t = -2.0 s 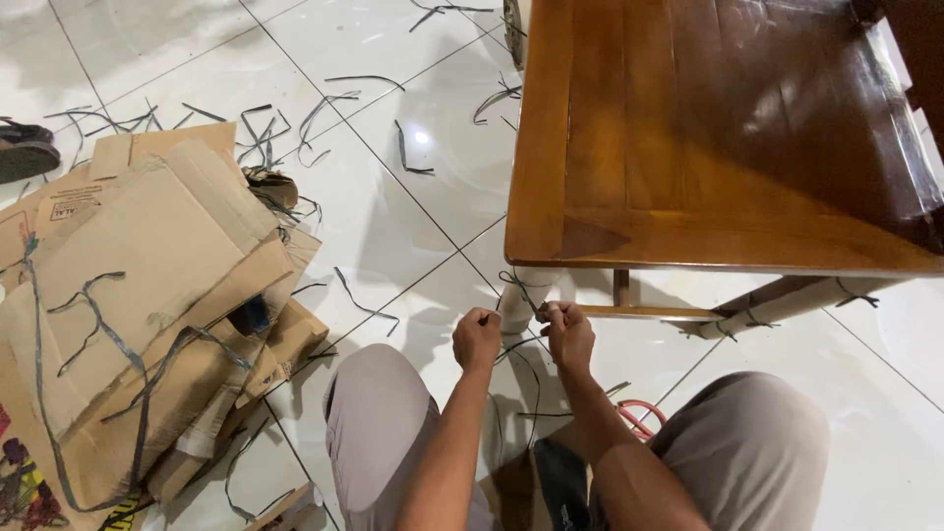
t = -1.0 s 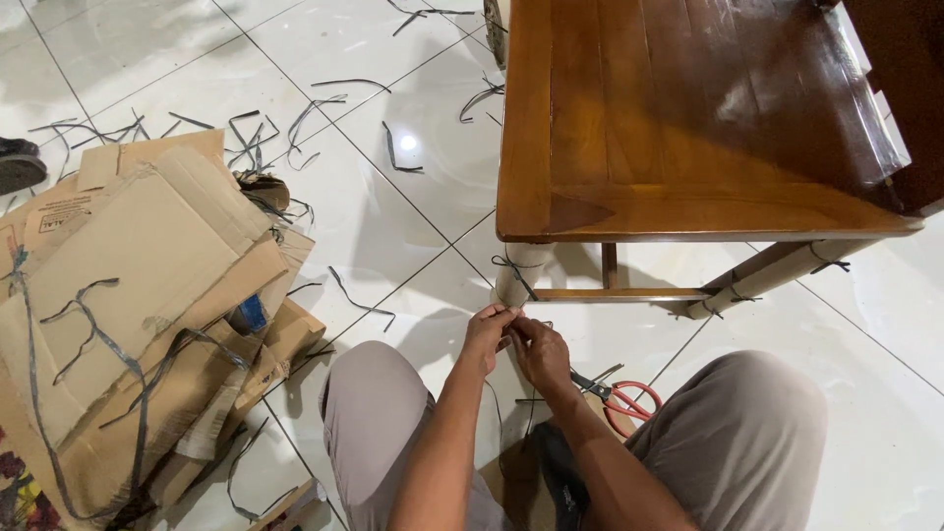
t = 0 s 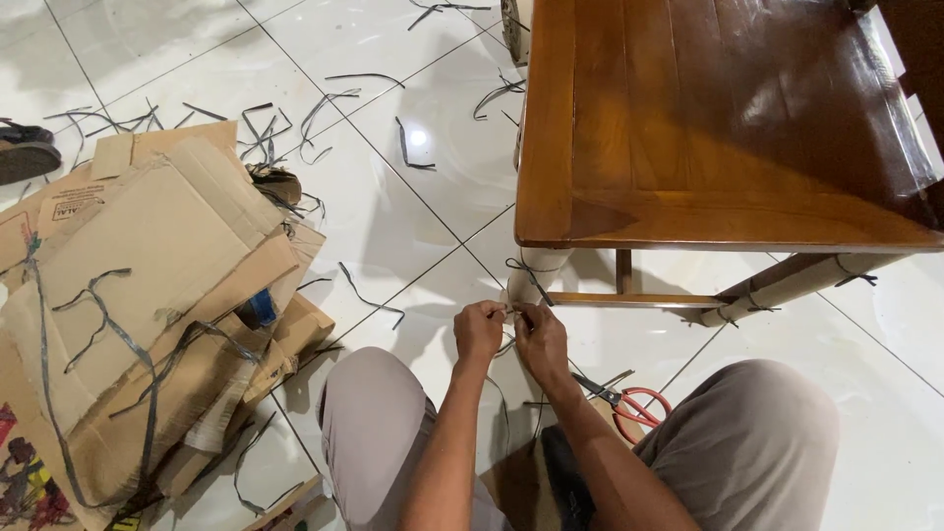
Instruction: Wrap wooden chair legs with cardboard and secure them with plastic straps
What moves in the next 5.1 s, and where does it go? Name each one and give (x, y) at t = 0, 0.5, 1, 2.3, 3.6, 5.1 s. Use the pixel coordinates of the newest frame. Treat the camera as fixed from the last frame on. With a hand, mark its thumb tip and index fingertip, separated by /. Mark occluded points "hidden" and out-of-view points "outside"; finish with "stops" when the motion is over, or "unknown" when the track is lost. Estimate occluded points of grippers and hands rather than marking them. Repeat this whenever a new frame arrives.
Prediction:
left hand: (501, 314)/(505, 309) (497, 308)/(498, 304) (505, 303)/(503, 301) (508, 305)/(508, 310) (500, 293)/(503, 293) (501, 297)/(504, 302)

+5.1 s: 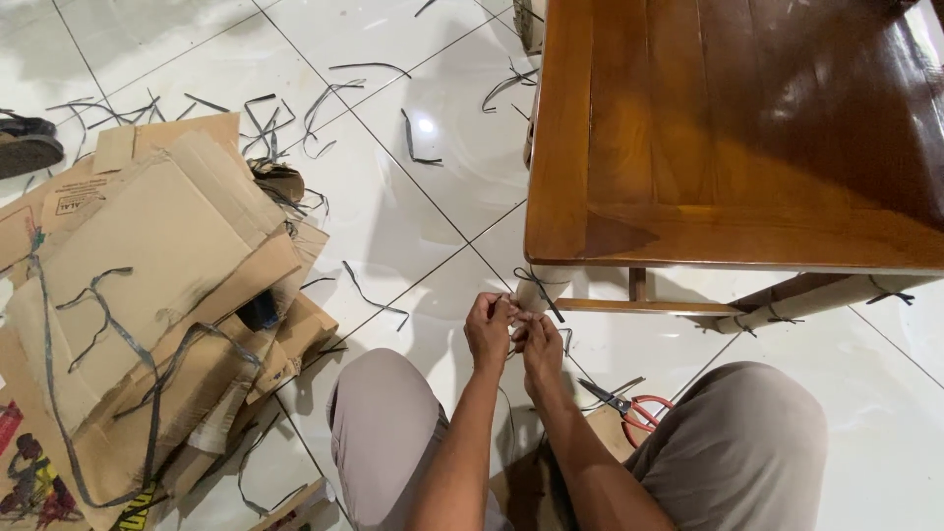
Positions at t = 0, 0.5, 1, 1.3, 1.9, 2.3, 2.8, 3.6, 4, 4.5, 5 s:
left hand: (505, 298)/(508, 303) (504, 306)/(507, 308) (505, 302)/(509, 302) (507, 307)/(511, 307) (512, 310)/(518, 309) (507, 303)/(518, 306) (515, 313)/(518, 316) stops

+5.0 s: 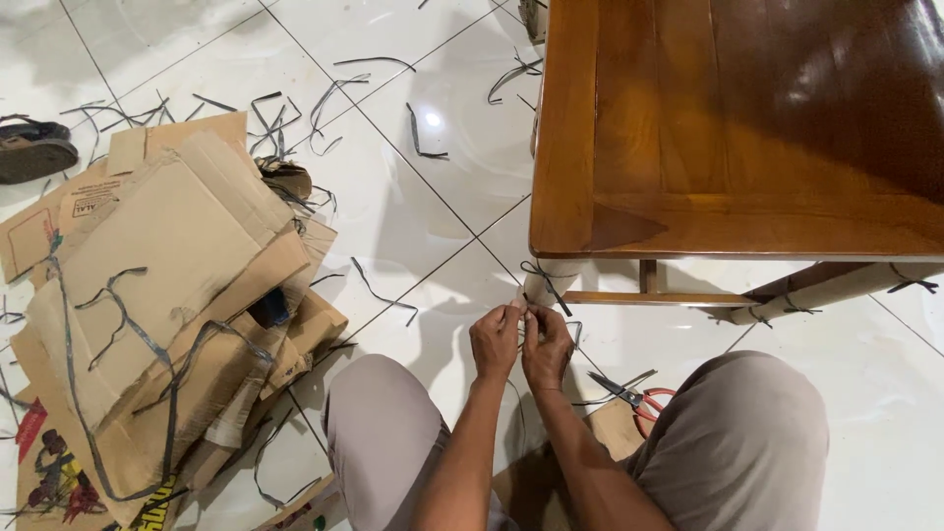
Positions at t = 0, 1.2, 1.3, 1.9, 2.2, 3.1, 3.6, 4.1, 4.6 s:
black plastic strap: (524, 313) (525, 313) (524, 312) (525, 314) (525, 313) (524, 316) (520, 325) (527, 319) (529, 331)
left hand: (514, 306)/(523, 318) (520, 312)/(526, 307) (520, 313)/(524, 307) (519, 307)/(523, 304) (518, 306)/(520, 304) (511, 299)/(513, 300) (509, 295)/(515, 295) (522, 299)/(527, 306) (524, 300)/(529, 307)
right hand: (530, 315)/(529, 310) (529, 312)/(528, 311) (529, 313)/(528, 312) (527, 311)/(527, 311) (526, 310)/(526, 314) (537, 311)/(530, 315) (532, 314)/(527, 323) (528, 318)/(524, 329) (524, 341)/(515, 348)

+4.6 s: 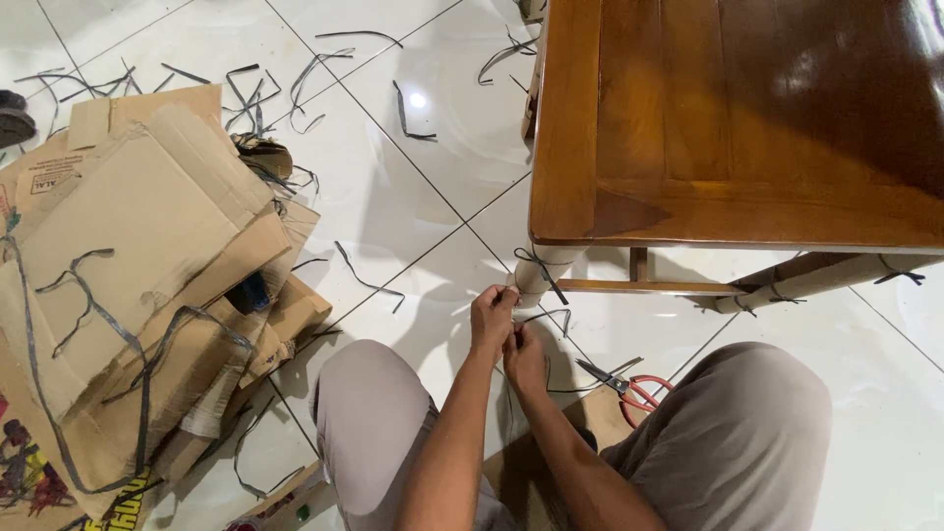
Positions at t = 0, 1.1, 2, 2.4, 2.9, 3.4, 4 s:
black plastic strap: (519, 323) (524, 335) (539, 349) (544, 341) (537, 318) (512, 315) (514, 322)
left hand: (515, 291)/(520, 298) (518, 332)/(517, 334) (537, 344)/(535, 338) (527, 335)/(525, 332) (502, 298)/(500, 297) (495, 267)/(506, 261) (500, 299)/(504, 267)
right hand: (514, 332)/(504, 339) (527, 362)/(529, 360) (536, 364)/(545, 351) (559, 355)/(562, 368) (601, 317)/(604, 321) (537, 300)/(538, 306) (530, 310)/(540, 316)

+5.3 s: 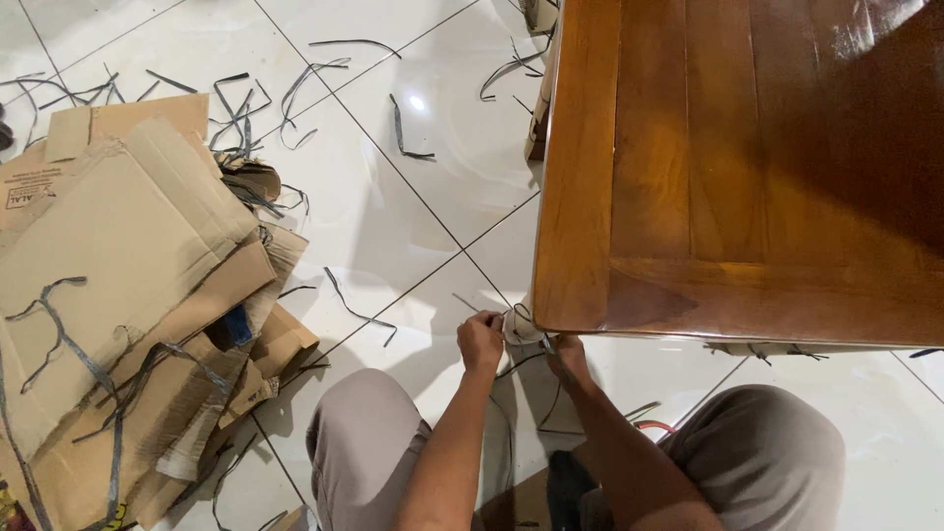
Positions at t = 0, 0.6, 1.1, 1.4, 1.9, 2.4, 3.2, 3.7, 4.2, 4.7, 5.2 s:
left hand: (501, 317)/(502, 317) (521, 348)/(518, 347) (525, 365)/(521, 360) (523, 367)/(521, 359) (508, 363)/(514, 361) (512, 346)/(510, 344) (498, 332)/(511, 342) (510, 332)/(515, 330) (510, 344)/(509, 342) (495, 327)/(494, 327) (492, 330)/(491, 331)
right hand: (534, 350)/(543, 348) (544, 361)/(533, 362) (521, 391)/(520, 377) (534, 351)/(531, 347) (529, 352)/(526, 348) (527, 366)/(525, 349) (524, 344)/(525, 344) (523, 347)/(525, 343) (530, 351)/(526, 345) (527, 367)/(521, 360) (529, 384)/(527, 381)

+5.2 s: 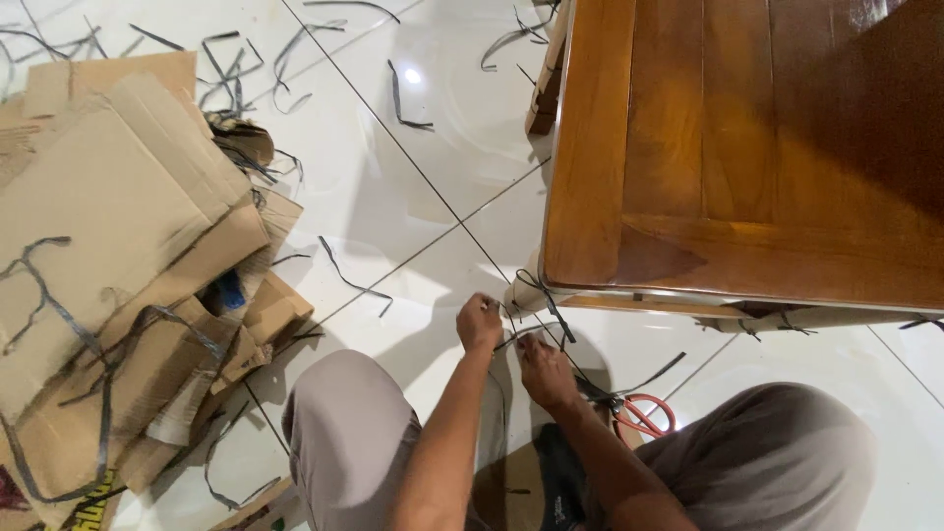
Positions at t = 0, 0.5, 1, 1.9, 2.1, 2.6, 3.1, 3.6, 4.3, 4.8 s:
left hand: (493, 306)/(492, 308) (516, 322)/(512, 322) (514, 331)/(515, 328) (494, 303)/(505, 307) (501, 311)/(508, 314) (508, 312)/(509, 315) (504, 314)/(507, 318) (510, 321)/(510, 315) (500, 311)/(506, 315) (492, 299)/(499, 302)
right hand: (530, 360)/(527, 357) (517, 350)/(515, 343) (511, 316)/(521, 315) (514, 319)/(516, 315) (516, 317)/(516, 318) (513, 315)/(521, 321) (518, 330)/(518, 327) (519, 325)/(515, 321) (519, 325)/(520, 322) (517, 335)/(521, 333)

